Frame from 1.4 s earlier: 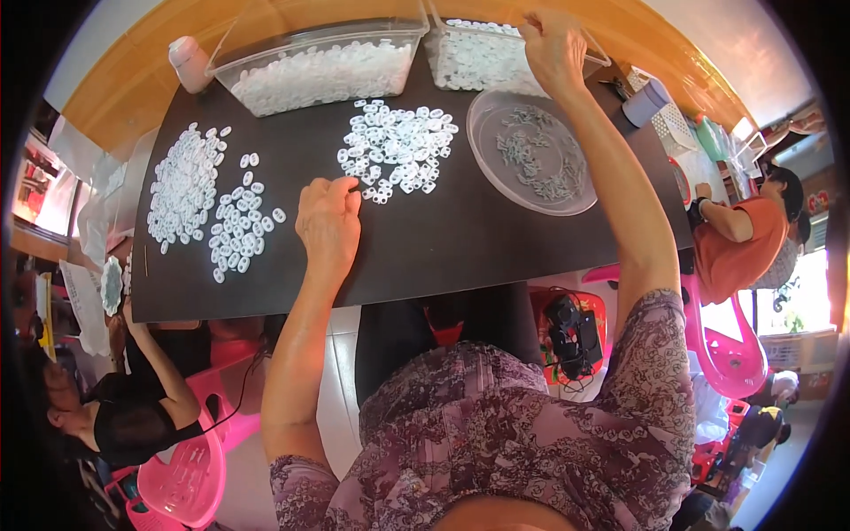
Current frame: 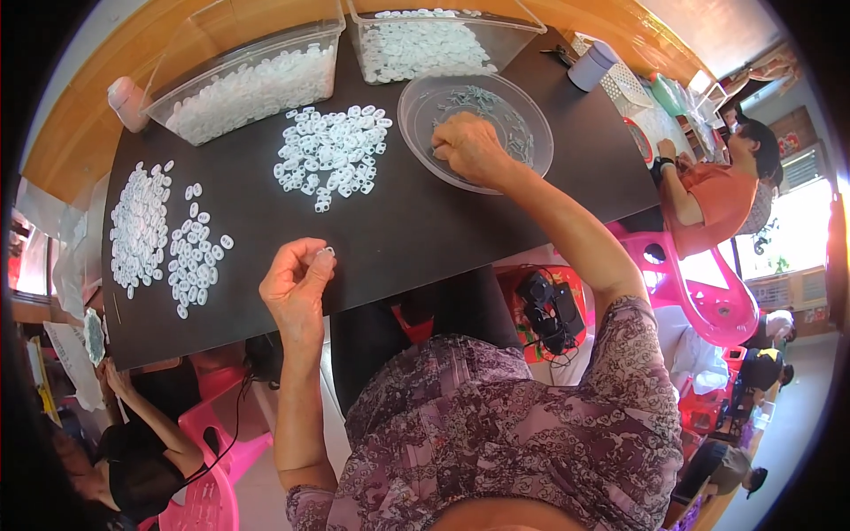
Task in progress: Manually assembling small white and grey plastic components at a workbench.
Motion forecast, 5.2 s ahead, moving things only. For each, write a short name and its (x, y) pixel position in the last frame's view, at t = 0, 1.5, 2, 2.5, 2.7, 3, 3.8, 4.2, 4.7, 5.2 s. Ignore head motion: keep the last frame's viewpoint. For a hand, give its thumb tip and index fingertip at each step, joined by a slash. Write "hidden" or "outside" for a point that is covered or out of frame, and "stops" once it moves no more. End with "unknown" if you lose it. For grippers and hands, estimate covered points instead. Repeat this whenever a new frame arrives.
small white plastic piece with two holes: (327, 252) (331, 254) hidden hidden hidden hidden hidden (357, 253) (357, 257) (356, 263)
left hand: (326, 251)/(321, 244) (331, 253)/(327, 245) (430, 160)/(428, 150) (440, 139)/(435, 141) (438, 133)/(428, 137) (431, 139)/(433, 129) (368, 246)/(365, 229) (363, 258)/(360, 241) (359, 263)/(359, 247) (358, 267)/(356, 253)
right hand: (439, 150)/(440, 145) (451, 144)/(446, 134) (457, 149)/(452, 136) (457, 141)/(455, 124) (462, 142)/(462, 126) (470, 144)/(471, 132) (384, 237)/(379, 219) (377, 249)/(371, 231) (375, 252)/(368, 235) (373, 256)/(364, 241)

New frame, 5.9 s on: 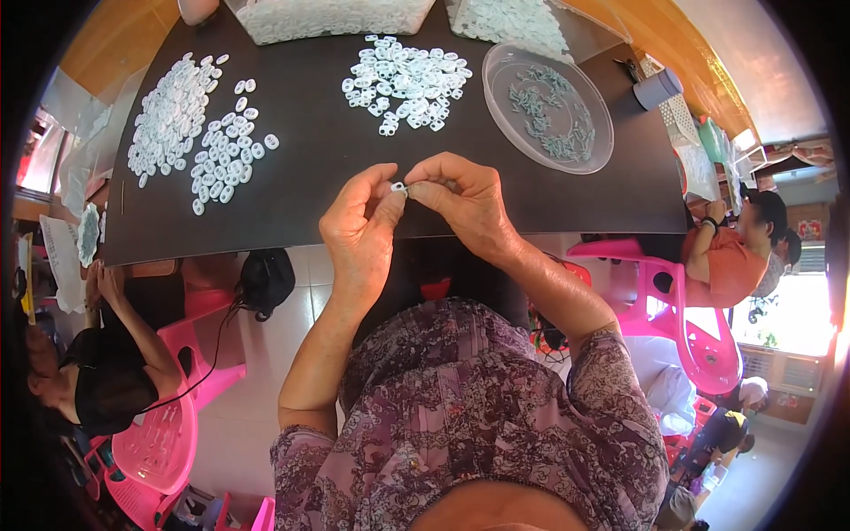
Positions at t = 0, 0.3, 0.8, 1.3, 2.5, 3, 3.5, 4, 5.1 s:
small white plastic piece with two holes: (397, 187) (394, 188) (385, 191) (374, 172) (374, 175) (378, 175) (377, 179) (373, 177) (384, 187)
small grey plastic pin: (405, 190) (402, 191) (394, 181) (385, 171) (385, 171) (386, 178) (389, 178) (384, 174) (392, 181)
left hand: (400, 195)/(396, 173) (396, 196)/(392, 181) (387, 201)/(384, 179) (378, 176)/(377, 159) (377, 179)/(377, 163) (381, 180)/(376, 161) (381, 183)/(376, 161) (377, 182)/(377, 165) (386, 188)/(385, 177)
right hand: (418, 191)/(412, 181) (413, 193)/(407, 185) (400, 192)/(401, 194) (432, 113)/(426, 99) (437, 148)/(428, 140) (398, 177)/(395, 172) (408, 165)/(404, 163) (416, 167)/(413, 156) (420, 176)/(412, 168)

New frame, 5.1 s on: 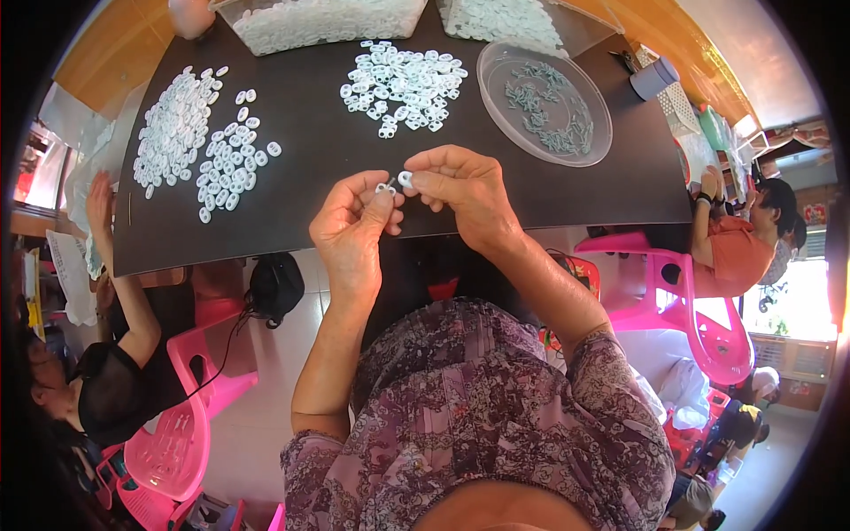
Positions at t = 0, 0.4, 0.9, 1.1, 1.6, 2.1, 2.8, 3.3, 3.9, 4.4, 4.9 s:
small white plastic piece with two holes: (384, 189) (388, 196) (387, 198) (388, 198) (390, 196) (394, 198) (397, 203) (396, 203) (394, 205) (392, 207) (445, 142)
white oval plastic shell: (405, 178) (401, 174) (397, 179) (396, 182) (392, 190) (395, 192) (396, 197) (396, 200) (394, 202) (392, 206) (445, 140)
left hand: (386, 188)/(384, 178) (392, 197)/(390, 187) (391, 201)/(391, 190) (393, 200)/(391, 189) (392, 197)/(387, 177) (387, 194)/(389, 179) (388, 201)/(391, 184) (385, 204)/(390, 192) (378, 209)/(383, 194) (377, 209)/(385, 202) (373, 152)/(379, 136)
right hand: (418, 176)/(411, 168) (414, 172)/(408, 164) (406, 180)/(404, 170) (405, 183)/(403, 173) (405, 192)/(396, 181) (404, 206)/(400, 180) (405, 211)/(400, 188) (407, 207)/(403, 188) (398, 214)/(400, 192) (403, 206)/(399, 191) (454, 145)/(457, 130)

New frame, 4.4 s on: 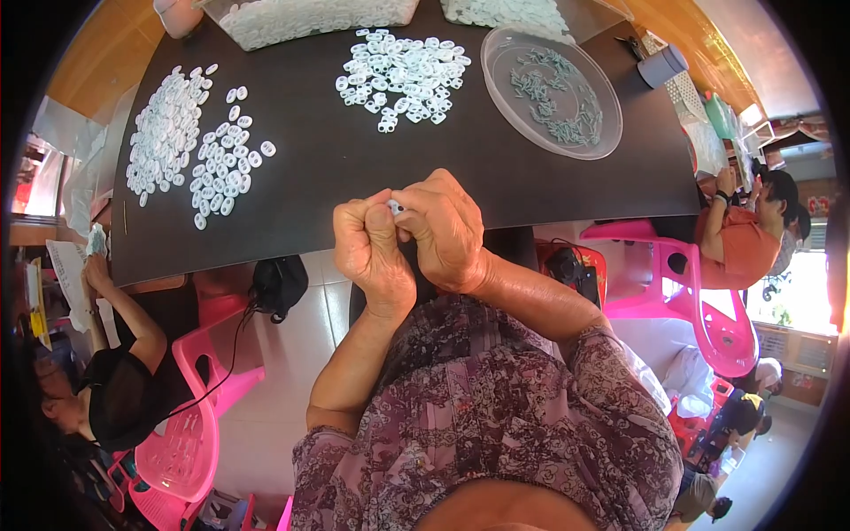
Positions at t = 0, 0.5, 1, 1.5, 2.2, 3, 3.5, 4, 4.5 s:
small white plastic piece with two holes: (394, 208) (449, 137) hidden hidden hidden hidden hidden hidden hidden
white oval plastic shell: (394, 207) (450, 136) hidden hidden hidden hidden hidden hidden hidden
small white plastic piece with two holes: hidden hidden hidden (388, 154) (389, 174) (408, 194) (403, 204) (406, 207) (398, 200)
left hand: (379, 211)/(387, 203) (374, 148)/(379, 131) (376, 140)/(379, 131) (386, 154)/(379, 151) (386, 170)/(387, 168) (411, 198)/(410, 183) (410, 208)/(407, 193) (413, 212)/(413, 200) (402, 207)/(402, 193)
right hand: (406, 206)/(402, 192) (459, 140)/(462, 124) outside (524, 99)/(521, 96) (523, 102)/(523, 99) (435, 194)/(431, 185) (426, 203)/(426, 192) (424, 206)/(422, 195) (415, 200)/(414, 189)

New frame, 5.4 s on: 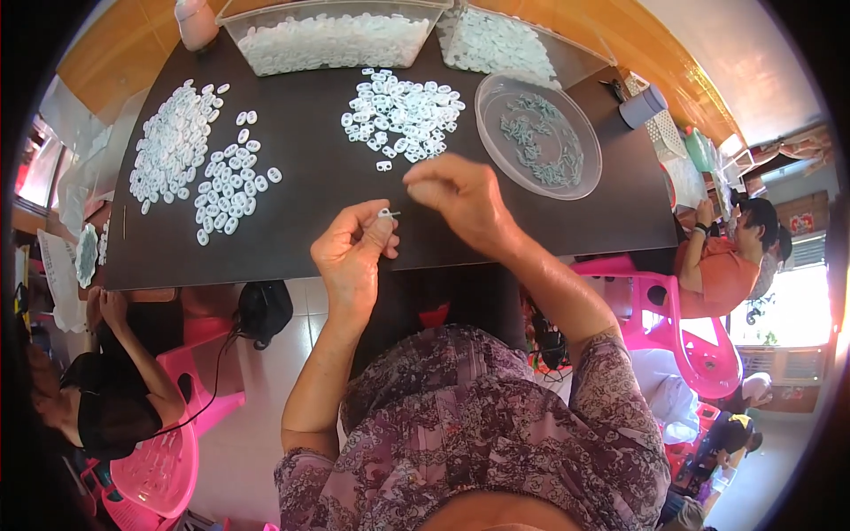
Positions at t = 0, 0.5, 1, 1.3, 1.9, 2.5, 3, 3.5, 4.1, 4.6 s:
small white plastic piece with two holes: (384, 212) (378, 207) (374, 207) (384, 209) (383, 222) (382, 225) (387, 229) (390, 230) (396, 229) (403, 233)
white oval plastic shell: hidden hidden (400, 175) (398, 203) (404, 211) (399, 215) (397, 220) (395, 223) (395, 223) (402, 227)
right hand: (420, 187)/(416, 180) (407, 140)/(404, 137) (408, 180)/(408, 170) (405, 206)/(400, 198) (408, 213)/(399, 203) (408, 217)/(397, 204) (408, 221)/(396, 207) (410, 224)/(402, 217) (408, 238)/(399, 215) (409, 244)/(405, 217)

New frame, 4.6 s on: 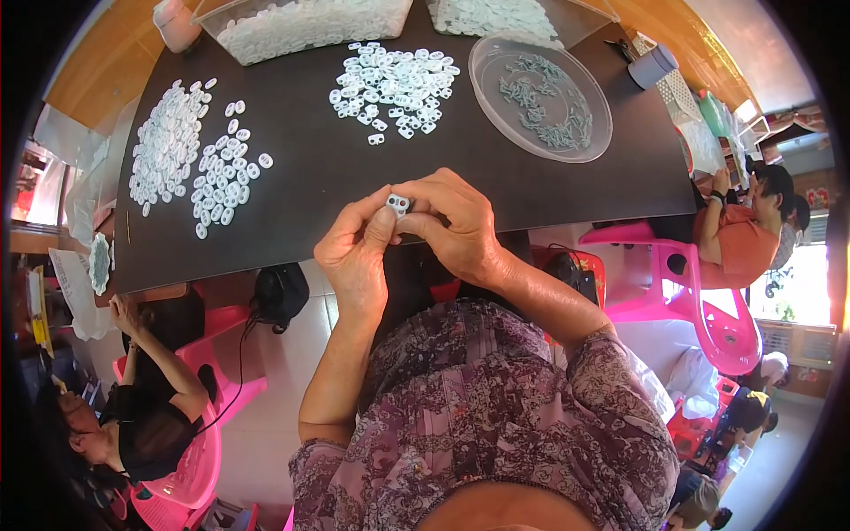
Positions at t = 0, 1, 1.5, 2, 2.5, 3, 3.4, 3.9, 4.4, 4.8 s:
small white plastic piece with two holes: (398, 208) (394, 214) (395, 217) (396, 221) (397, 226) (384, 224) (393, 218) (389, 231) (403, 197) hidden
white oval plastic shell: (397, 202) (393, 207) (395, 213) (396, 219) (397, 224) (384, 221) (393, 215) (389, 230) (403, 197) hidden
left hand: (390, 208)/(388, 190) (380, 213)/(385, 200) (380, 221)/(386, 211) (381, 226)/(386, 213) (384, 232)/(390, 222) (363, 217)/(376, 218) (373, 227)/(382, 217) (378, 242)/(383, 227) (384, 195)/(385, 190) (372, 145)/(374, 141)
right hand: (407, 219)/(399, 192) (403, 219)/(399, 192) (403, 223)/(400, 200) (395, 228)/(401, 205) (399, 227)/(400, 211) (381, 231)/(386, 204) (388, 231)/(396, 201) (384, 233)/(391, 218) (416, 195)/(418, 184) outside

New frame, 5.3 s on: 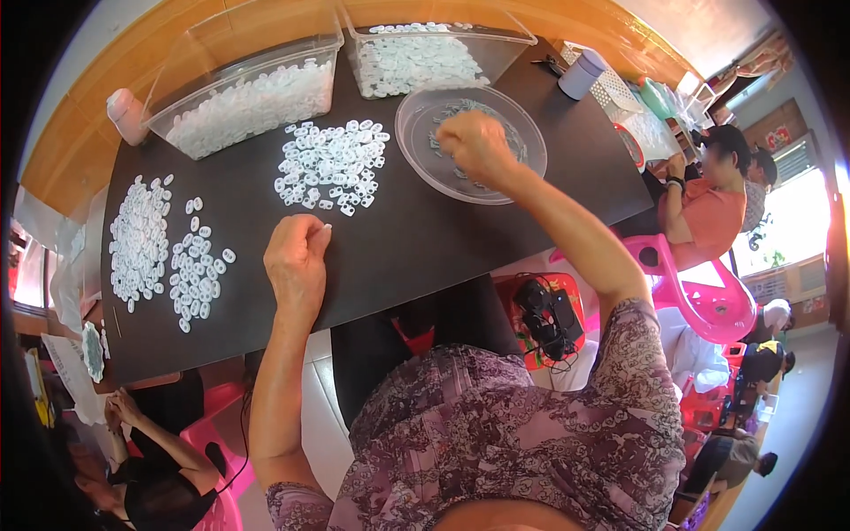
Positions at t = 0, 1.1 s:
small white plastic piece with two holes: (327, 227) (348, 277)
left hand: (325, 230)/(317, 231) (351, 278)/(351, 273)
right hand: (445, 140)/(445, 137) (390, 249)/(385, 239)

